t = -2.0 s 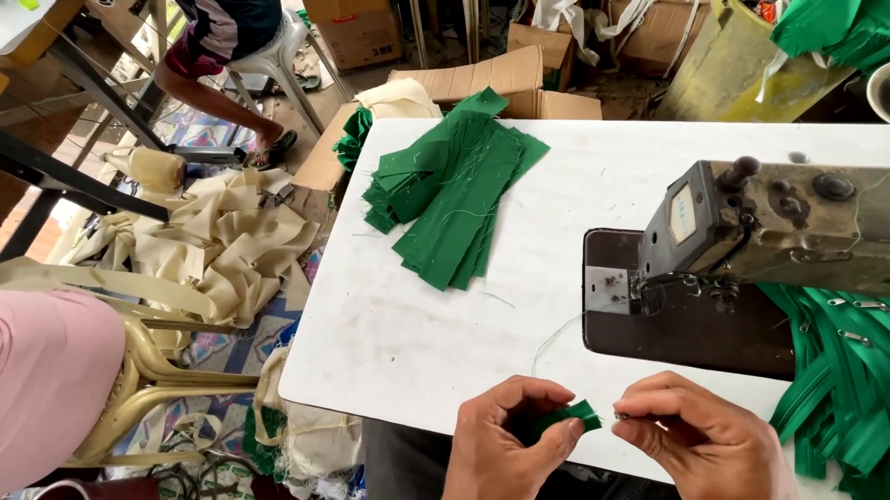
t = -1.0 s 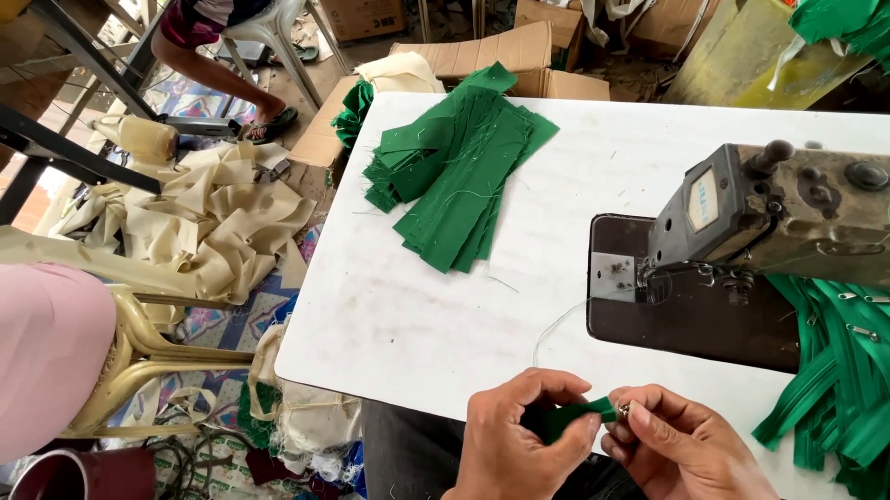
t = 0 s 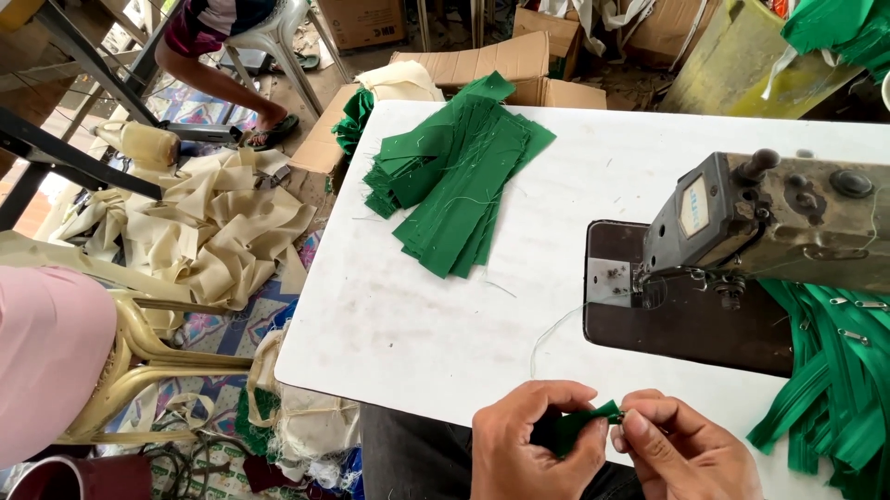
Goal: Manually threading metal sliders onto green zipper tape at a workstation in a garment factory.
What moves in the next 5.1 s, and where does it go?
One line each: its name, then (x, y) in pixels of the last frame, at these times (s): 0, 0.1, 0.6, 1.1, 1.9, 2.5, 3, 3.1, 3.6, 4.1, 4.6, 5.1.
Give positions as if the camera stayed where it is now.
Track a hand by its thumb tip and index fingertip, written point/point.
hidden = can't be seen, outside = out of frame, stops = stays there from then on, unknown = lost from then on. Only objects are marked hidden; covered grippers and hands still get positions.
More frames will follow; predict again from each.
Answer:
green zipper tape: (577, 424) (580, 424) (585, 423) (603, 430) (606, 451) (611, 454) (611, 459) (613, 461) (611, 454) (627, 452) (631, 447) (641, 453)
metal zipper slider: (619, 415) (620, 416) (617, 425) (623, 432) (614, 433) (628, 438) (631, 439) (633, 441) (629, 452) (654, 453) (655, 439) (659, 435)
left hand: (598, 419)/(590, 400) (598, 420)/(592, 404) (610, 420)/(603, 401) (624, 434)/(620, 428) (594, 421)/(603, 415) (599, 424)/(602, 417) (597, 424)/(603, 419) (601, 426)/(606, 419) (601, 437)/(603, 427) (631, 456)/(630, 440) (621, 441)/(620, 433) (635, 442)/(626, 442)
right hand: (632, 420)/(627, 415) (631, 421)/(627, 416) (623, 423)/(620, 423) (630, 434)/(634, 424) (620, 441)/(619, 427) (635, 428)/(630, 435) (639, 431)/(628, 435) (640, 429)/(629, 438) (630, 446)/(622, 431) (661, 447)/(658, 443) (651, 431)/(647, 447) (652, 420)/(650, 439)

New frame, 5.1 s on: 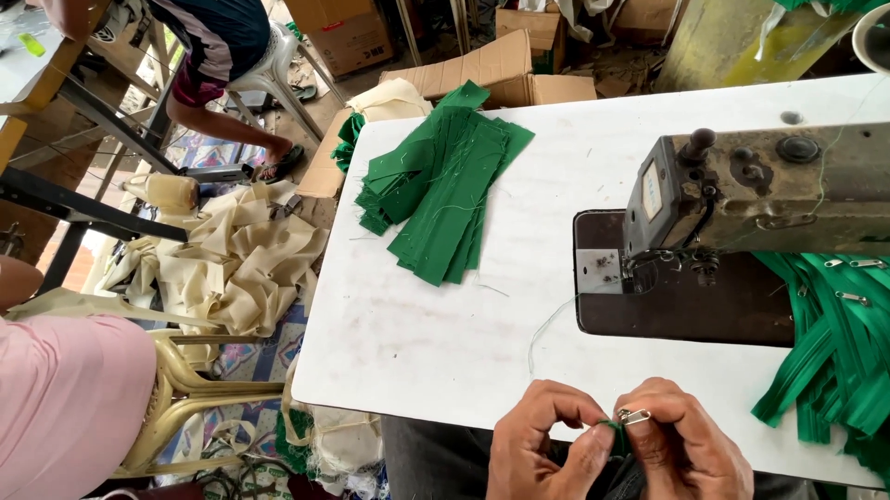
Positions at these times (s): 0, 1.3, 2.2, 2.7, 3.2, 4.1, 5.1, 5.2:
green zipper tape: (615, 435) (598, 455) (603, 435) (609, 435) (614, 419) (621, 427) (573, 439) (572, 441)
metal zipper slider: (633, 417) (617, 422) (621, 427) (626, 424) (637, 420) (638, 439) (628, 435) (628, 439)
left hand: (605, 425)/(600, 426) (589, 427)/(593, 430) (594, 418)/(594, 423) (608, 410)/(604, 418) (616, 415)/(606, 417) (622, 426)/(618, 422) (616, 417)/(609, 415) (625, 421)/(620, 416)
right hand: (624, 402)/(625, 421) (610, 408)/(612, 427) (613, 419)/(613, 426) (619, 419)/(618, 426) (630, 412)/(634, 427) (635, 427)/(636, 434) stops

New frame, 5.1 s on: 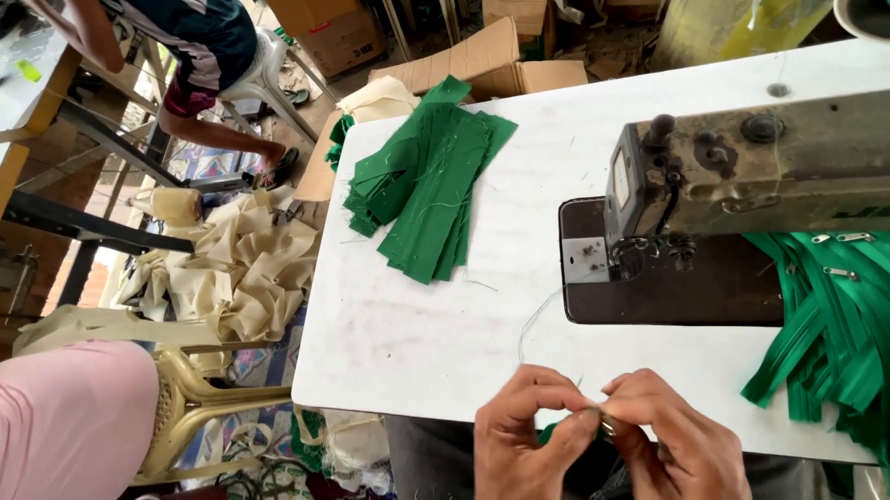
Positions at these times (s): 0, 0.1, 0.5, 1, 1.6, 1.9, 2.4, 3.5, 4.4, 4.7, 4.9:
green zipper tape: (553, 433) (553, 436) (605, 417) (577, 419) (579, 420) (586, 420) (591, 423) (579, 422) (578, 426) (568, 437) (568, 437)
metal zipper slider: (608, 428) (610, 431) (620, 416) (600, 410) (599, 417) (596, 425) (601, 435) hidden (605, 433) (597, 444) (607, 439)
left hand: (596, 410)/(589, 408) (602, 414)/(597, 409) (603, 412)/(599, 405) (578, 401)/(580, 396) (585, 418)/(575, 388) (589, 412)/(567, 399) (591, 420)/(566, 392) (601, 423)/(580, 374) (589, 427)/(566, 395) (579, 443)/(554, 403) (586, 450)/(552, 411)
right hand: (611, 412)/(604, 418) (611, 418)/(608, 426) (612, 406)/(603, 411) (622, 427)/(608, 400) (607, 416)/(597, 407) (602, 420)/(597, 419) (617, 426)/(611, 423) (608, 433)/(597, 415) (612, 405)/(613, 435) (612, 447)/(569, 413) (598, 448)/(617, 448)

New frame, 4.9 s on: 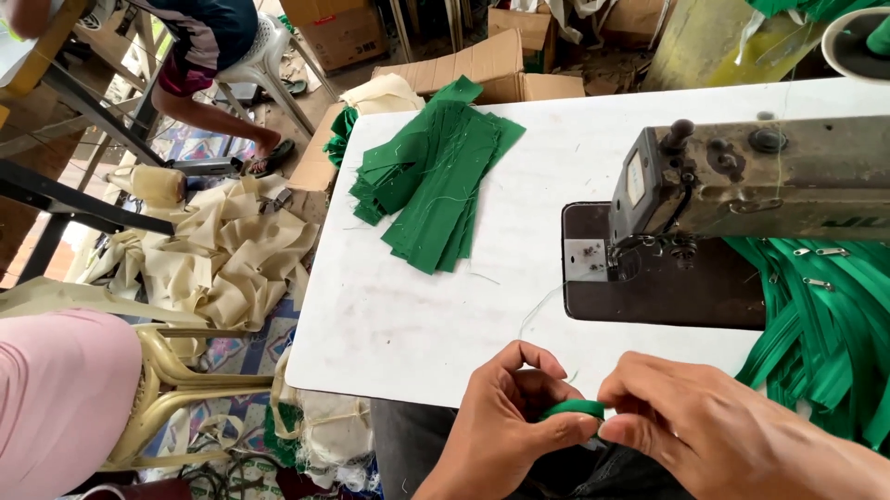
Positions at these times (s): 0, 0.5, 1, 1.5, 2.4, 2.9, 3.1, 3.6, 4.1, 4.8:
green zipper tape: (573, 410) (590, 423) (584, 428) (593, 423) (587, 416) (609, 415) (589, 412) (598, 413) (590, 419) (597, 404)
metal zipper slider: (608, 414) (615, 419) (623, 424) (612, 403) (614, 415) hidden hidden hidden (611, 413) hidden
left hand: (593, 418)/(560, 384) (612, 436)/(580, 396) (615, 441)/(605, 418) (610, 432)/(600, 426) (603, 415)/(595, 419) (616, 420)/(609, 437) (598, 407)/(592, 418) (606, 406)/(600, 421) (600, 413)/(590, 422) (599, 413)/(588, 416)
right hand: (601, 420)/(615, 424) (626, 436)/(650, 444) (629, 415)/(658, 447) (623, 419)/(654, 447) (615, 399)/(626, 435) (613, 409)/(651, 424) (614, 420)/(633, 433) (629, 435)/(618, 402) (622, 422)/(619, 413) (624, 401)/(628, 422)

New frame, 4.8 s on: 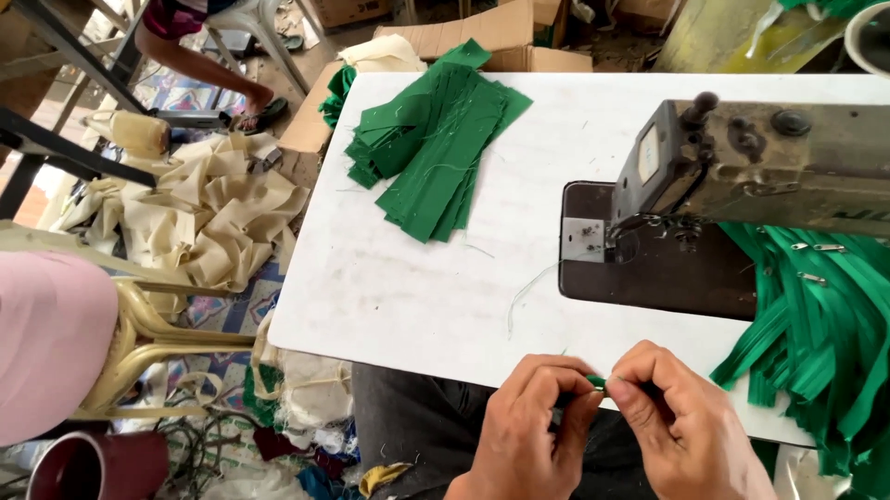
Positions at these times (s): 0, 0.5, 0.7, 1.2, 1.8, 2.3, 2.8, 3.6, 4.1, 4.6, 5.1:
green zipper tape: (591, 383) (576, 378) (570, 368) (571, 374) (603, 388) (612, 402) (602, 412) (598, 404) (616, 393) (607, 399) (615, 405)
metal zipper slider: hidden hidden hidden (592, 373) (604, 384) (612, 393) (605, 385) (621, 387) (630, 388) (627, 393) (631, 400)
left hand: (594, 392)/(582, 394) (565, 382)/(567, 381) (568, 365)/(562, 368) (588, 379)/(577, 347) (602, 387)/(603, 373) (610, 390)/(597, 377) (600, 381)/(579, 372) (610, 384)/(601, 394) (621, 404)/(601, 367) (624, 396)/(615, 398) (633, 396)/(618, 406)
right hand: (618, 382)/(619, 403) (613, 394)/(614, 414) (606, 379)/(604, 387) (606, 376)/(602, 392) (612, 390)/(614, 388) (619, 398)/(621, 398) (612, 397)/(608, 379) (623, 398)/(613, 400) (644, 396)/(630, 374) (637, 403)/(614, 382) (636, 402)/(616, 391)

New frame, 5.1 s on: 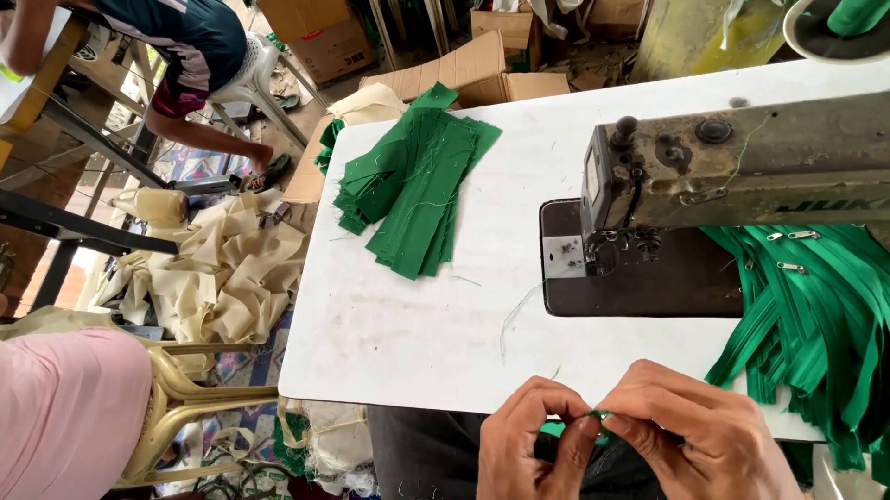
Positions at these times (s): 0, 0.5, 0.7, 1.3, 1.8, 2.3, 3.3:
left hand: (593, 413)/(586, 423) (591, 408)/(588, 414) (592, 406)/(590, 413) (582, 396)/(577, 410) (588, 405)/(582, 418) stops
right hand: (606, 417)/(588, 408) (607, 420)/(600, 399) (605, 422)/(601, 404) (606, 418)/(587, 393) (596, 421)/(597, 424) (608, 428)/(590, 401) (605, 424)/(599, 419)

